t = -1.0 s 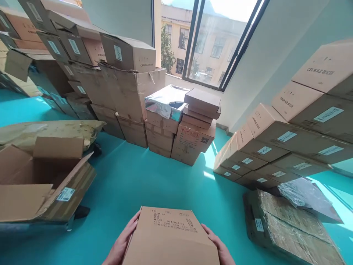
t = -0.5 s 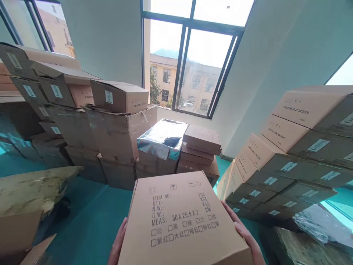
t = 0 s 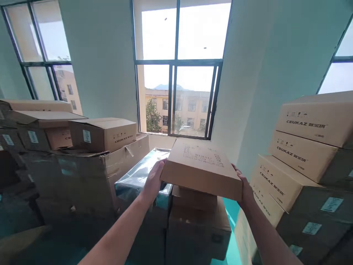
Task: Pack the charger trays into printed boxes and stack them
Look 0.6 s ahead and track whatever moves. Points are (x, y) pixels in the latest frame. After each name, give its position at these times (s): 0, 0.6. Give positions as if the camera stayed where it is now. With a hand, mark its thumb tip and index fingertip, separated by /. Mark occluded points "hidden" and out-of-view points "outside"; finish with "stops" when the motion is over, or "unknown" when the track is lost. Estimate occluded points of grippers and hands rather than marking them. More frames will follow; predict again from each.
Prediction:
left hand: (165, 158)/(171, 157) (169, 156)/(169, 165)

